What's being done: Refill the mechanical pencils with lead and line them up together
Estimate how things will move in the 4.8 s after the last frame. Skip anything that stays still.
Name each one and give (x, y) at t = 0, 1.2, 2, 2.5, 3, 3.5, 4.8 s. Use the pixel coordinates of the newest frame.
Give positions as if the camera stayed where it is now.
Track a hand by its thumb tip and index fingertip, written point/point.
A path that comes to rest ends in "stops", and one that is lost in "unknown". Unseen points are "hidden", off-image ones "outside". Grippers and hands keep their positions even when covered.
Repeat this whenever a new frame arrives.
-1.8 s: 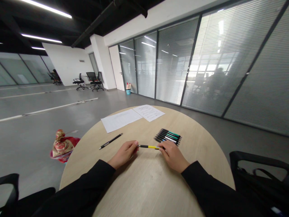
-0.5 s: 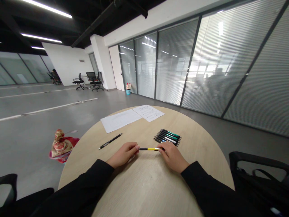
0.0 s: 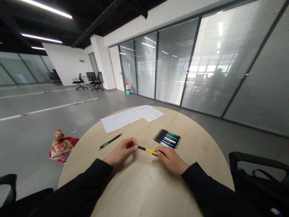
yellow mechanical pencil with black grip: (148, 151) (144, 146) (145, 154) (145, 154) (145, 148) (152, 152) (162, 146)
left hand: (140, 149)/(137, 148) (137, 136)/(136, 138) (147, 141)/(145, 141) (146, 142)/(144, 142) (143, 140)/(141, 142) (146, 144)/(141, 148) (117, 138)/(115, 136)
right hand: (157, 153)/(155, 158) (150, 163)/(146, 149) (145, 170)/(145, 172) (146, 169)/(144, 170) (150, 163)/(146, 161) (157, 156)/(158, 156) (170, 148)/(169, 150)

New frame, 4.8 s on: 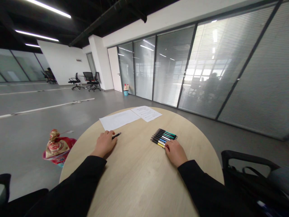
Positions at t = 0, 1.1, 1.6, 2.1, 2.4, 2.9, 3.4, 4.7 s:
black mechanical pencil: (112, 138) (128, 140) (141, 146) (145, 144) stops
left hand: (116, 137)/(114, 135) (130, 137)/(129, 138) (139, 147)/(138, 146) (137, 144)/(136, 145) stops
right hand: (167, 146)/(166, 148) (148, 155)/(146, 149) (149, 150)/(148, 151) (155, 147)/(151, 145) (156, 144)/(153, 143) (157, 143)/(154, 142) (159, 142)/(156, 140) (159, 142)/(158, 147)

